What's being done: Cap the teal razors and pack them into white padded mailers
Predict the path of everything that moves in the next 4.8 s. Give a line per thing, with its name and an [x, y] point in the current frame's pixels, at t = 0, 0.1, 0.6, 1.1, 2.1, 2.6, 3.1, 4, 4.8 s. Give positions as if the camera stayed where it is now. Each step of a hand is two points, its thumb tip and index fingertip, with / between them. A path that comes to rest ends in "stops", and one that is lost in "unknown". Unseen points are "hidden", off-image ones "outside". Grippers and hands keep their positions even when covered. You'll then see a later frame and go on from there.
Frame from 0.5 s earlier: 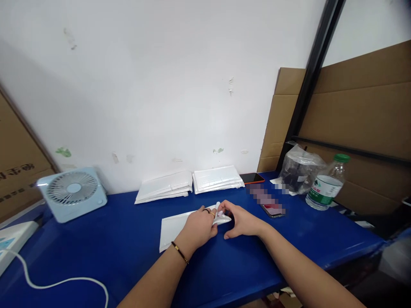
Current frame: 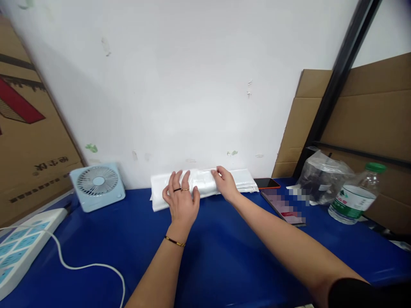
white padded mailer: [185, 187] [180, 169] [182, 176] stops
white padded mailer: [239, 178] [239, 178] [239, 178] [227, 182] [226, 204] [221, 210] [222, 210] [225, 207] [196, 200]
left hand: [196, 187]/[191, 173] [191, 186]/[181, 171] [196, 197]/[188, 183] [194, 198]/[188, 183] [212, 215]/[217, 206] [204, 222]/[219, 203] [201, 208]/[219, 198] [209, 205]/[221, 195] [183, 198]/[197, 180]
right hand: [214, 171]/[212, 175] [207, 163]/[206, 169] [222, 182]/[217, 170] [237, 191]/[230, 185] [246, 197]/[240, 196] [240, 203]/[240, 199] [245, 196]/[243, 197] [250, 240]/[231, 199] [232, 230]/[224, 209]

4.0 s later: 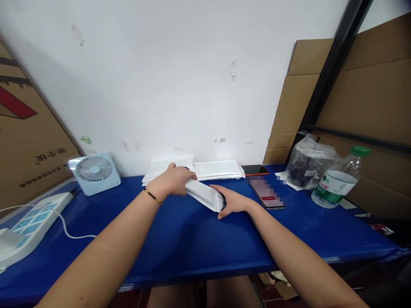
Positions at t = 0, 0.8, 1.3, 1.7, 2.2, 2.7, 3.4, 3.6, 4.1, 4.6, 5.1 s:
white padded mailer: [198, 192] [171, 186] [150, 181] [144, 186] [144, 202] stops
pile of teal razors: hidden [208, 201] [199, 203] [204, 208] [214, 206] [204, 214] [198, 220] stops
teal razor: hidden hidden hidden hidden hidden [208, 203] [202, 197] [196, 196] [198, 193] stops
teal razor: hidden hidden hidden hidden hidden hidden hidden hidden hidden [205, 207] [202, 198]
left hand: [182, 189]/[196, 181] [154, 183]/[172, 168] [123, 176]/[148, 158] [126, 187]/[143, 171] [208, 223]/[210, 191] [209, 213]/[210, 205] [200, 199]/[199, 200] [197, 198]/[196, 196] [199, 202]/[198, 204] [203, 209]/[201, 209] [202, 209]/[200, 208]
right hand: [221, 219]/[210, 184] [207, 211]/[204, 194] [201, 209]/[194, 197] [207, 211]/[198, 202] [239, 224]/[226, 190] [225, 206]/[223, 202] [220, 197]/[223, 197] [222, 196]/[224, 193] [221, 198]/[223, 197] [216, 206]/[218, 206] [221, 209]/[223, 206]

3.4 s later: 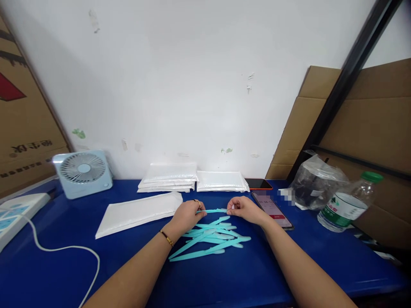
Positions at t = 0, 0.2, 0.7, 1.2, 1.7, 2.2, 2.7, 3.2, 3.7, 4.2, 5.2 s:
teal razor: hidden hidden hidden [213, 224] [209, 213] [209, 213] hidden hidden hidden hidden hidden
teal razor: hidden hidden hidden hidden [215, 226] [208, 216] [210, 216] hidden hidden hidden hidden
teal razor: hidden hidden hidden hidden hidden hidden hidden [209, 231] [206, 215] hidden hidden
left hand: [206, 213]/[203, 214] [202, 212]/[201, 209] [205, 217]/[202, 219] [209, 226]/[206, 225] [208, 226]/[205, 224] [203, 223]/[199, 220] [205, 227]/[204, 228] [201, 232]/[198, 230] [198, 218]/[197, 217] [205, 232]/[202, 232] [205, 214]/[201, 215]
right hand: [228, 212]/[230, 212] [230, 211]/[231, 208] [228, 214]/[230, 212] [224, 223]/[226, 222] [230, 227]/[231, 223] [231, 218]/[232, 217] [230, 226]/[231, 223] [221, 230]/[223, 227] [229, 213]/[232, 213] [217, 227]/[219, 227] [227, 214]/[230, 215]

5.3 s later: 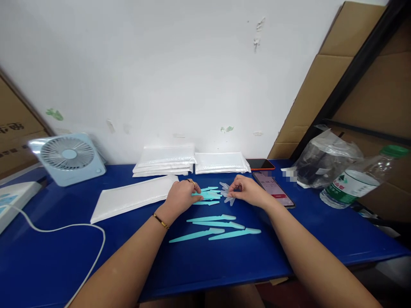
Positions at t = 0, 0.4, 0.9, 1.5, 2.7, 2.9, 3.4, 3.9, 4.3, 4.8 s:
pile of teal razors: [215, 226] [215, 226] [215, 226] [215, 226] [215, 226] [215, 226] [215, 226] [215, 226] [215, 226] [211, 201]
teal razor: [211, 218] [215, 216] [209, 204] hidden hidden hidden hidden hidden hidden hidden
teal razor: [219, 223] [219, 223] [219, 223] [209, 200] hidden hidden hidden hidden hidden hidden
teal razor: [196, 234] [196, 234] [196, 234] [196, 234] [210, 198] hidden hidden hidden hidden hidden
teal razor: [234, 233] [234, 233] [234, 233] [234, 233] [234, 233] [234, 233] [230, 236] [207, 209] [207, 210] hidden
left hand: [203, 197]/[200, 196] [211, 217]/[206, 216] [205, 206]/[201, 204] [202, 200]/[198, 203] [202, 196]/[200, 199] [207, 195]/[204, 187] [213, 202]/[204, 190] [212, 195]/[211, 198] [206, 193]/[202, 203] [216, 213]/[211, 192]
right hand: [228, 195]/[231, 195] [227, 220]/[229, 215] [232, 196]/[233, 197] [226, 201]/[229, 201] [222, 199]/[223, 200] [226, 189]/[225, 190] [249, 237]/[243, 228] [225, 204]/[226, 198] [224, 198]/[226, 193] [226, 187]/[218, 180]

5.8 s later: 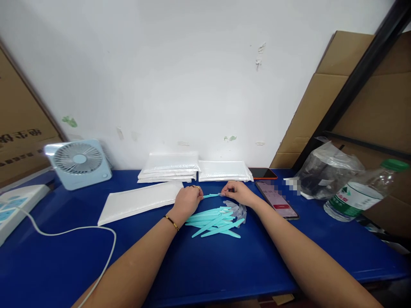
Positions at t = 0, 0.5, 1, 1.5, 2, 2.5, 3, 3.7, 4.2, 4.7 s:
teal razor: hidden hidden hidden [214, 207] [211, 209] [211, 209] [211, 209] [210, 193] stops
clear razor cap: [222, 194] [221, 194] [233, 195] [233, 195] [234, 191] [227, 192] [225, 193] hidden hidden hidden
left hand: [201, 196]/[201, 197] [200, 196]/[200, 197] [205, 197]/[204, 196] [207, 208]/[205, 208] [205, 201]/[203, 203] [204, 196]/[202, 198] stops
right hand: [222, 193]/[222, 194] [222, 193]/[221, 195] [228, 188]/[225, 188] [233, 198]/[233, 194] [234, 194]/[235, 193] [231, 193]/[231, 193] [226, 194]/[225, 192] [233, 187]/[231, 185] [231, 190]/[230, 186] [231, 191]/[230, 187]

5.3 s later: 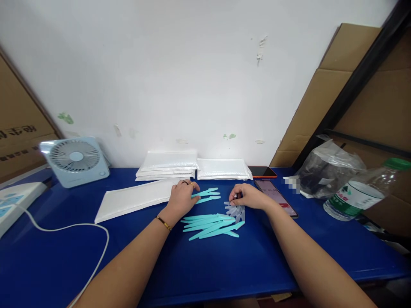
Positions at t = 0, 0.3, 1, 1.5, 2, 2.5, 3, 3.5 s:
teal razor: hidden [216, 216] [213, 211] [210, 208] [210, 199] stops
teal razor: hidden hidden hidden [210, 214] [210, 214] [212, 213] [211, 203] [212, 202]
left hand: [200, 196]/[199, 193] [210, 218]/[207, 217] [206, 211]/[201, 211] [205, 209]/[201, 211] [203, 202]/[200, 204] [207, 208]/[205, 206] [203, 204]/[202, 206] [206, 217]/[204, 215]
right hand: [232, 203]/[231, 201] [231, 201]/[233, 200] [232, 201]/[233, 200] [235, 197]/[234, 197] [224, 200]/[223, 201] [231, 205]/[230, 203] [225, 204]/[225, 204] [238, 203]/[237, 201]

